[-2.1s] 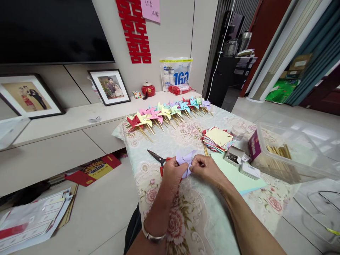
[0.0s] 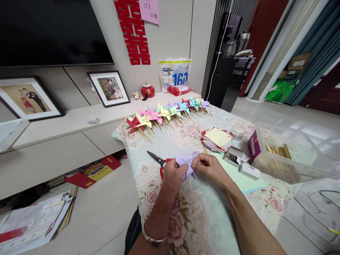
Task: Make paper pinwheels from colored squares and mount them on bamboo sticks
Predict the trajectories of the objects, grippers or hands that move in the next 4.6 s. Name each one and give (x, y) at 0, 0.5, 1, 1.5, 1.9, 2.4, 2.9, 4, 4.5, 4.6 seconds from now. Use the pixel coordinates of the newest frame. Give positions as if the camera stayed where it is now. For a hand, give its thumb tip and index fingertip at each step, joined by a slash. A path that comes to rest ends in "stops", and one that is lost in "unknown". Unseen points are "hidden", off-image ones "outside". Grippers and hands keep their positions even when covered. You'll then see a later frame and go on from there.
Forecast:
purple paper pinwheel: (186, 163) (188, 160) (187, 160) (188, 161) (189, 161) (188, 161) (189, 162) (183, 158) (193, 165) (194, 166)
right hand: (196, 168)/(194, 168) (200, 153)/(200, 158) (238, 153)/(236, 158) (234, 154)/(230, 156) (234, 155)/(231, 156) (232, 154)/(231, 155) (233, 153)/(230, 155) (191, 158)/(192, 160) (195, 163)/(197, 161) (196, 164)/(196, 162)

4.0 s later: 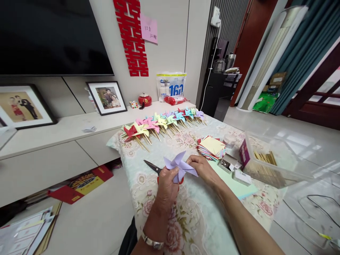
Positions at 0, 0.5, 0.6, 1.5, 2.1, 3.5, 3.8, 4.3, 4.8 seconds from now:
purple paper pinwheel: (180, 166) (190, 173) (191, 173) (190, 172) (188, 171) (181, 167) stops
right hand: (188, 166)/(189, 168) (192, 171)/(193, 169) (192, 171)/(193, 169) (190, 167)/(191, 171) (190, 163)/(192, 168) (187, 171)/(188, 174) (186, 172)/(187, 174) (185, 172)/(187, 173) (186, 169)/(187, 171)

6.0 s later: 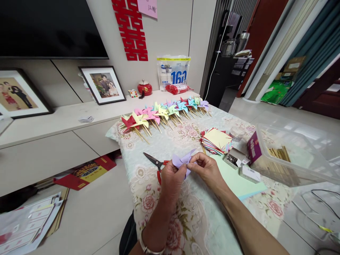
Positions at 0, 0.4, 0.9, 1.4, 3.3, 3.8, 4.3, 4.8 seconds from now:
purple paper pinwheel: (184, 161) (184, 161) (184, 162) (184, 161) (184, 162) (185, 162) (183, 161) (177, 158)
left hand: (188, 164)/(186, 160) (187, 164)/(186, 163) (188, 164)/(185, 162) (188, 164)/(185, 162) (187, 162)/(185, 158) (186, 162)/(185, 157) (184, 161)/(182, 156) (179, 158)/(176, 155)

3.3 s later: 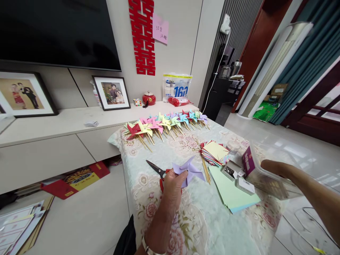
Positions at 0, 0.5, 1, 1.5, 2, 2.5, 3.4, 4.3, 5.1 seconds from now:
purple paper pinwheel: (188, 171) (188, 171) (187, 170) (183, 166) (191, 172) (194, 186) hidden (199, 198) (201, 194)
bamboo stick: hidden hidden hidden (184, 190) (186, 181) (183, 176) (181, 183) (183, 193) (184, 191)
left hand: (191, 171)/(188, 166) (190, 171)/(188, 166) (189, 169)/(186, 165) (185, 167)/(181, 164) (194, 176)/(190, 173) (176, 164)/(185, 169) (183, 165)/(180, 165) (185, 169)/(185, 171) (188, 171)/(186, 170)

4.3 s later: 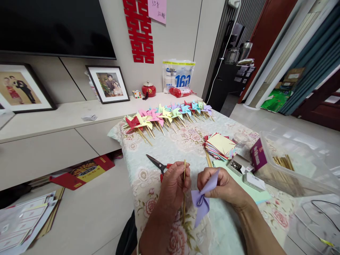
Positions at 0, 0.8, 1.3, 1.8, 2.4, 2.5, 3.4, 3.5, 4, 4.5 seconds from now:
purple paper pinwheel: (203, 198) (205, 194) (215, 181) (218, 184) (220, 183) (220, 183) (220, 182) (220, 183) (218, 182) (217, 181)
bamboo stick: (184, 191) (186, 190) (196, 179) (203, 181) (204, 181) (204, 181) (204, 189) stops
left hand: (187, 165)/(186, 168) (190, 168)/(188, 166) (202, 172)/(199, 170) (205, 178)/(204, 174) (206, 180)/(205, 176) (206, 181)/(205, 177) (201, 185)/(206, 180) (200, 185)/(205, 180) (200, 181)/(203, 176) (202, 182)/(204, 177)
right hand: (203, 196)/(203, 190) (204, 192)/(203, 186) (209, 179)/(210, 179) (207, 176)/(207, 180) (212, 176)/(209, 180) (212, 177)/(209, 180) (210, 181)/(210, 181) (210, 182)/(210, 181) (209, 182)/(207, 182) (206, 179)/(206, 180)

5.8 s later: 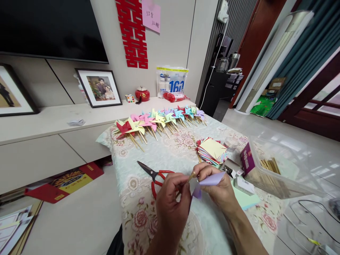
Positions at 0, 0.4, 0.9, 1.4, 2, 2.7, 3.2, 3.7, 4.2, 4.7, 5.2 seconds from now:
purple paper pinwheel: (206, 182) (199, 188) (206, 175) (206, 187) (213, 191) (213, 190) (212, 190) (211, 189) (212, 190) (204, 186) (195, 173)
bamboo stick: (191, 190) (187, 219) (200, 221) (182, 189) (197, 194) (199, 194) (198, 193) (198, 193) (202, 191) hidden hidden
left hand: (189, 184)/(191, 181) (190, 186)/(190, 187) (194, 212)/(205, 212) (190, 184)/(187, 176) (199, 198)/(198, 187) (200, 198)/(201, 186) (198, 199)/(201, 186) (195, 199)/(202, 186) (191, 204)/(203, 186) (191, 206)/(201, 185) (200, 180)/(196, 175)
right hand: (198, 186)/(200, 183) (202, 185)/(201, 181) (207, 172)/(201, 164) (206, 190)/(207, 185) (205, 193)/(205, 190) (202, 191)/(207, 188) (202, 190)/(206, 187) (203, 190)/(205, 187) (202, 189)/(204, 185) (202, 186)/(200, 183) (196, 171)/(193, 171)

